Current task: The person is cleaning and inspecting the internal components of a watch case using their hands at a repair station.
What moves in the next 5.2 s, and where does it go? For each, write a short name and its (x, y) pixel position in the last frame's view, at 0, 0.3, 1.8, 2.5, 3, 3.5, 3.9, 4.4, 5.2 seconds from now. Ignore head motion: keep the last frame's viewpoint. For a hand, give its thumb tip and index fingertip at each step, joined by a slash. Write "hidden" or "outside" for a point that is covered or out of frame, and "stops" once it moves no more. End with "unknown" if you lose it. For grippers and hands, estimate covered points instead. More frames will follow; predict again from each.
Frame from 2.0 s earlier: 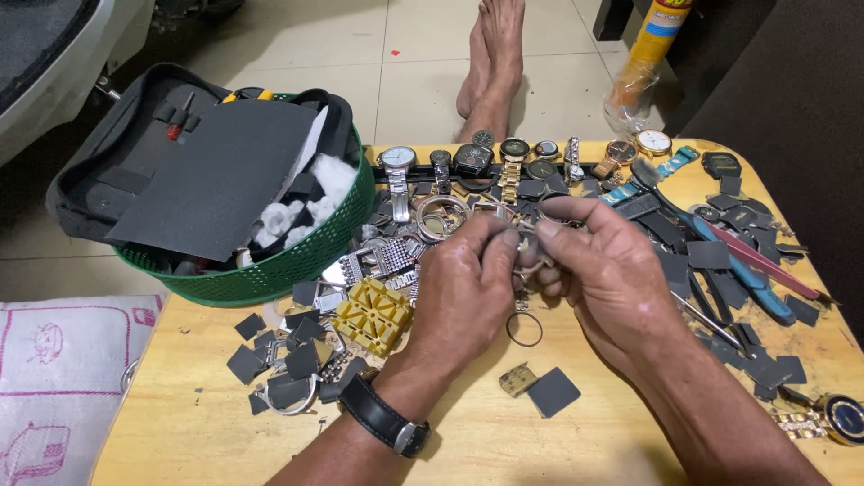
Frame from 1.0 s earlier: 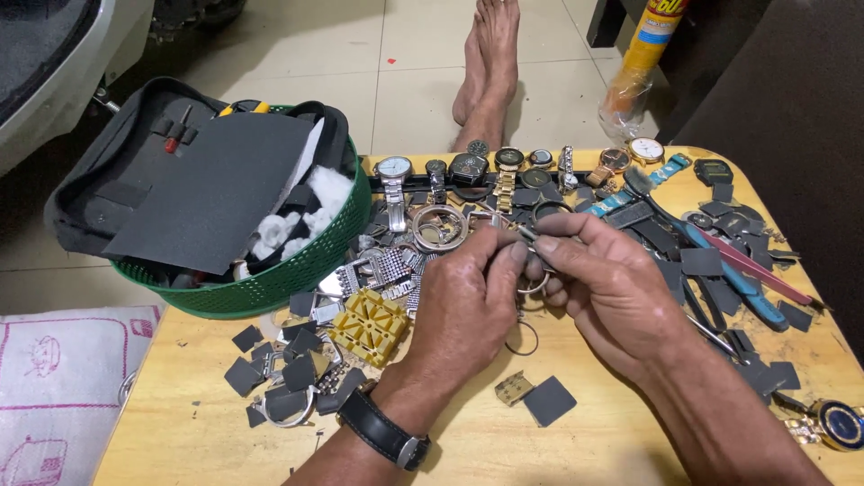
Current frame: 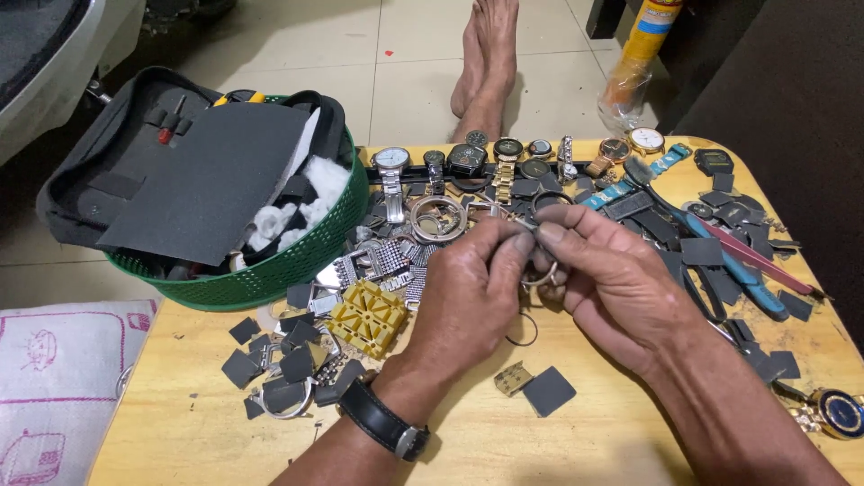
silver metal watch case ring: (537, 261) (546, 257) (528, 256) (540, 261) (526, 250) (517, 246) (530, 255) (537, 258) (527, 248)
small dark sandpaper piece: (528, 238) (535, 241) (516, 235) (529, 238) (516, 232) (509, 238) (525, 249) (528, 241) (517, 234)
left hand: (529, 247)/(537, 255) (533, 251)/(528, 242) (513, 243)/(522, 245) (527, 248)/(536, 246) (512, 242)/(524, 238) (499, 243)/(506, 236) (517, 246)/(524, 253) (525, 244)/(529, 246) (515, 245)/(524, 235)
right hand: (555, 233)/(541, 214) (566, 217)/(545, 210) (547, 233)/(540, 214) (554, 222)/(543, 212) (548, 237)/(533, 218) (542, 239)/(539, 216) (547, 227)/(545, 207) (557, 223)/(539, 211) (550, 234)/(544, 208)

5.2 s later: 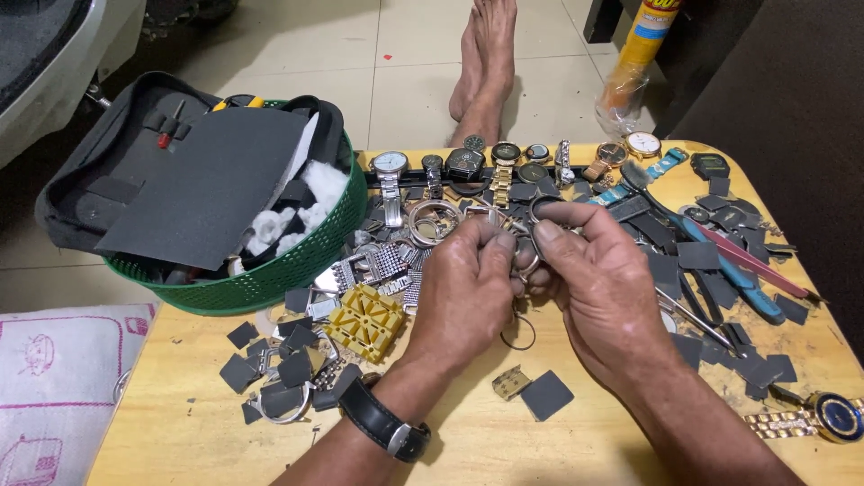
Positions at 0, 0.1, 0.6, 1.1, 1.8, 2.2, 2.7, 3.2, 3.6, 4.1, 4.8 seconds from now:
silver metal watch case ring: (524, 252) (523, 252) (519, 251) (531, 257) (539, 270) (536, 262) (538, 259) (538, 265) (534, 263) (538, 255) (547, 250)
small dark sandpaper piece: (513, 239) (513, 239) (510, 238) (524, 246) (532, 254) (530, 249) (531, 246) (531, 250) (534, 255) (533, 247) (537, 236)
left hand: (511, 250)/(521, 239) (512, 246)/(519, 241) (507, 243)/(516, 247) (516, 242)/(520, 243) (520, 248)/(523, 254) (522, 248)/(522, 250) (529, 252)/(524, 267) (532, 253)/(529, 263) (530, 253)/(526, 260) (525, 241)/(532, 241) (534, 237)/(540, 235)
right hand: (546, 239)/(540, 213) (548, 238)/(539, 212) (545, 242)/(536, 217) (549, 236)/(533, 216) (552, 226)/(538, 220) (552, 233)/(536, 223) (561, 237)/(550, 213) (555, 233)/(547, 214) (556, 236)/(539, 215) (562, 224)/(552, 212) (566, 220)/(546, 209)

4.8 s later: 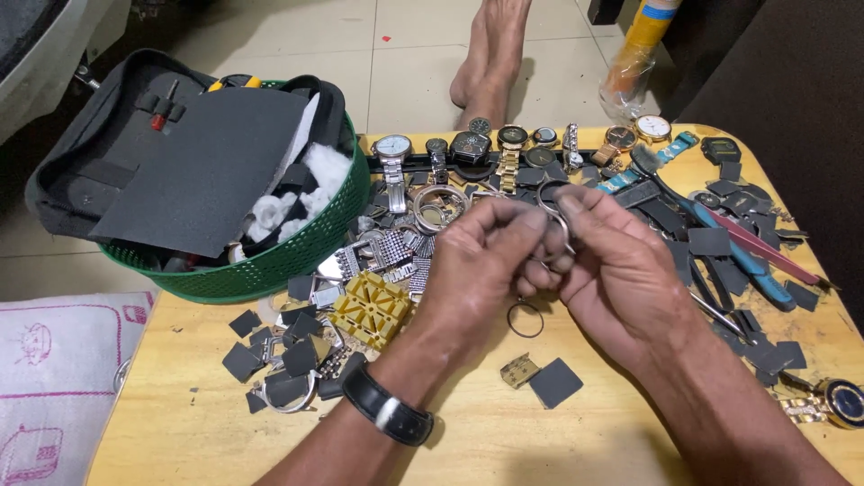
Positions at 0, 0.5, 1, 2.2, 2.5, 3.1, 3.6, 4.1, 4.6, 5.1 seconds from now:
silver metal watch case ring: (553, 235) (575, 257) (543, 236) (533, 248) (531, 243) (520, 236) (531, 240) (522, 233) (524, 233) (537, 246)
small dark sandpaper piece: (543, 220) (567, 244) (534, 226) (530, 241) (526, 236) (511, 229) (528, 233) (514, 224) (520, 226) (534, 239)
left hand: (540, 221)/(546, 220) (561, 253)/(556, 242) (529, 228)/(528, 216) (523, 237)/(524, 238) (517, 234)/(514, 230) (509, 227)/(507, 221) (516, 234)/(517, 228) (508, 220)/(515, 216) (515, 221)/(518, 219) (529, 232)/(530, 234)
right hand: (573, 203)/(552, 192) (580, 202)/(563, 206) (577, 214)/(552, 197) (549, 226)/(555, 205) (554, 225)/(556, 196) (549, 229)/(549, 201) (553, 223)/(554, 199) (546, 223)/(545, 197) (547, 218)/(551, 200) (556, 216)/(541, 201)

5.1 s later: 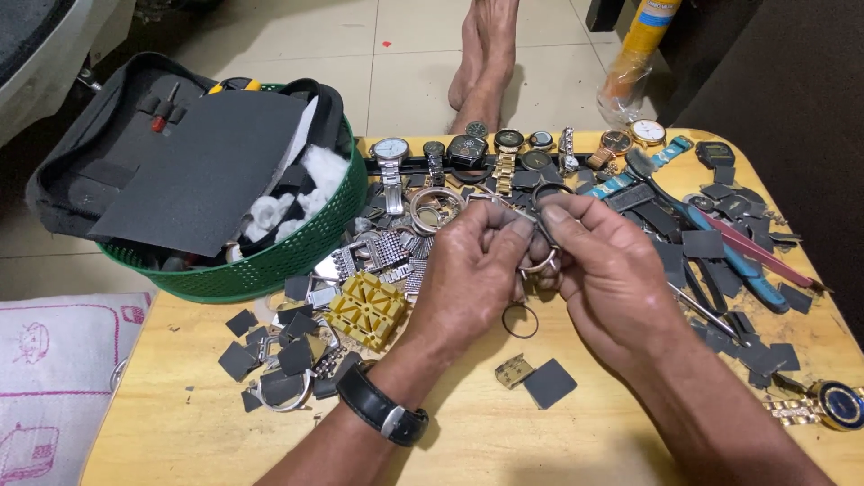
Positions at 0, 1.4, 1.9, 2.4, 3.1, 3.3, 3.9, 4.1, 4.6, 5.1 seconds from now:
silver metal watch case ring: (536, 247) (553, 257) (537, 236) (527, 237) (537, 246) (542, 245) (538, 249) (551, 251) (541, 252) (532, 245)
small dark sandpaper piece: (533, 240) (543, 241) (533, 231) (521, 228) (534, 242) (536, 243) (532, 241) (543, 240) (532, 237) (524, 233)
left hand: (528, 233)/(529, 235) (542, 245)/(540, 254) (524, 227)/(525, 232) (516, 225)/(518, 228) (531, 236)/(531, 257) (532, 238)/(531, 257) (525, 240)/(526, 248) (541, 241)/(537, 251) (526, 241)/(522, 250) (516, 235)/(517, 244)

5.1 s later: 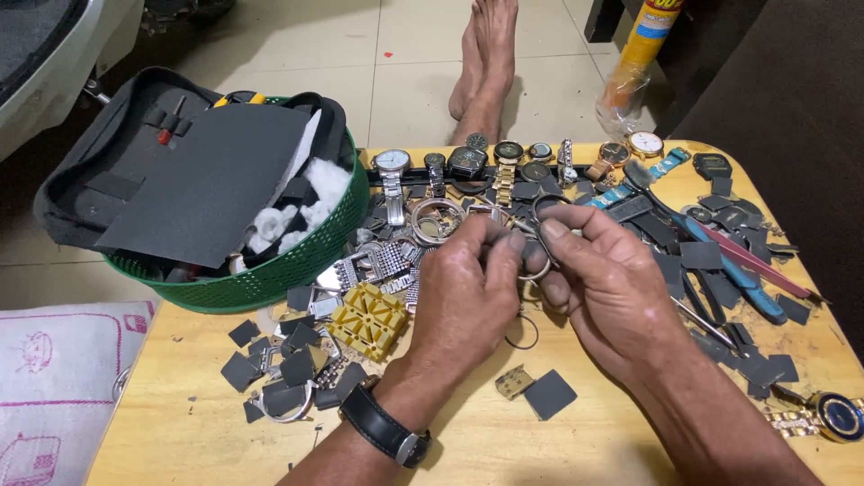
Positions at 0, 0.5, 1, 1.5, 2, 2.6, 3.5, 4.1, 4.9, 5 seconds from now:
left hand: (517, 246)/(517, 255) (512, 242)/(512, 249) (519, 244)/(519, 247) (519, 245)/(517, 251) (509, 239)/(509, 243) (510, 242)/(508, 245) (517, 258)/(517, 264) (534, 252)/(538, 259) (533, 242)/(532, 248) (530, 240)/(531, 249)
right hand: (556, 228)/(544, 214) (555, 236)/(540, 218) (568, 238)/(542, 216) (551, 229)/(538, 224) (549, 230)/(534, 228) (540, 241)/(533, 238) (536, 243)/(528, 250) (565, 228)/(554, 216) (568, 219)/(546, 215) (562, 223)/(544, 211)

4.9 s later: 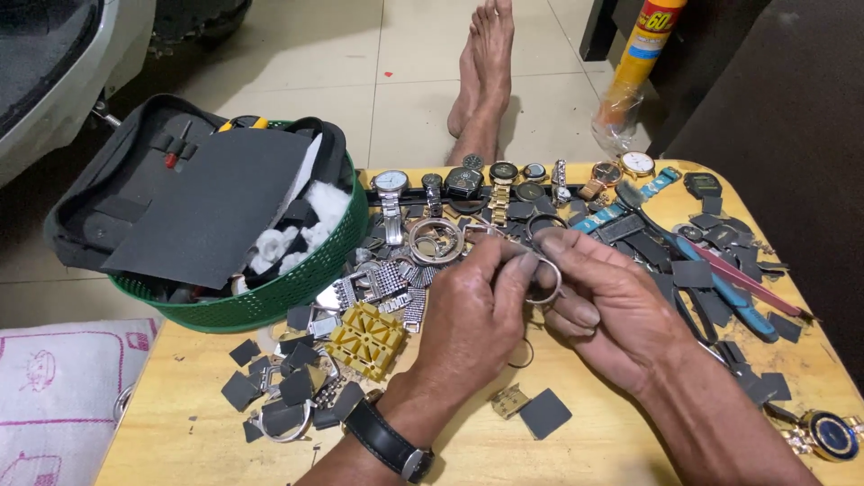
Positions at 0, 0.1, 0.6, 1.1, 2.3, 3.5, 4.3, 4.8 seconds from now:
silver metal watch case ring: (541, 279) (538, 279) (536, 278) (540, 284) (538, 280) (539, 279) (538, 282) (555, 291)
left hand: (528, 266)/(527, 272) (525, 264)/(526, 273) (522, 263)/(525, 271) (529, 273)/(531, 279) (524, 263)/(522, 270) (532, 266)/(538, 280) (528, 272)/(532, 290) (542, 277)/(541, 285)

